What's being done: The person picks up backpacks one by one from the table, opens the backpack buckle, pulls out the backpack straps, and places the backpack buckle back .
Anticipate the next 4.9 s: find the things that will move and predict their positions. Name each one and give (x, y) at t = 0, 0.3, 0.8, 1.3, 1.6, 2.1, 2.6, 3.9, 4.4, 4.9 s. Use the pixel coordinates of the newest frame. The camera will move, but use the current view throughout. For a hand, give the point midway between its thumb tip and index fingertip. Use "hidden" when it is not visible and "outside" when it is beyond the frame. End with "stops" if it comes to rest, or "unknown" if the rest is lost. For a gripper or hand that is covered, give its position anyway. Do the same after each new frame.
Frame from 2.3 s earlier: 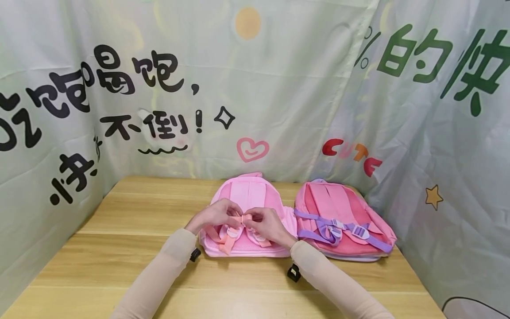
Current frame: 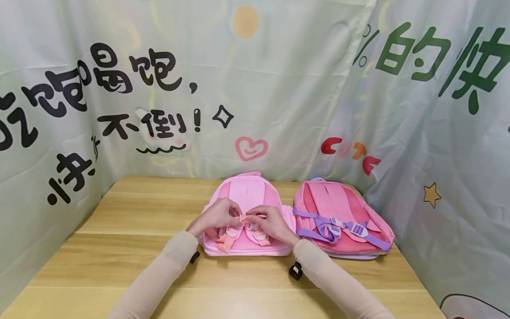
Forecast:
right hand: (250, 217) (250, 219) (250, 221) (248, 221) (249, 220) (250, 220) (247, 221) (256, 213) (263, 206) (270, 203)

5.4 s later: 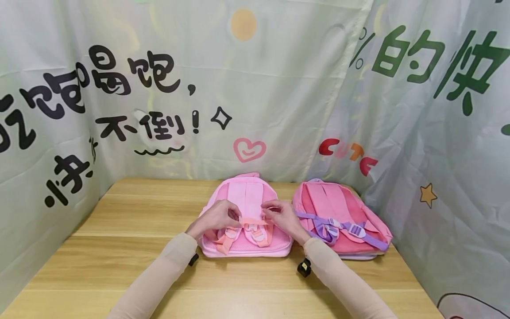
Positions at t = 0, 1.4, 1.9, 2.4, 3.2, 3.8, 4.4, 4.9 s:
left hand: (245, 225) (248, 219) (250, 218) stops
right hand: (266, 210) (248, 219) (250, 217) (251, 215) (256, 214) (259, 213) (266, 210) (269, 209)

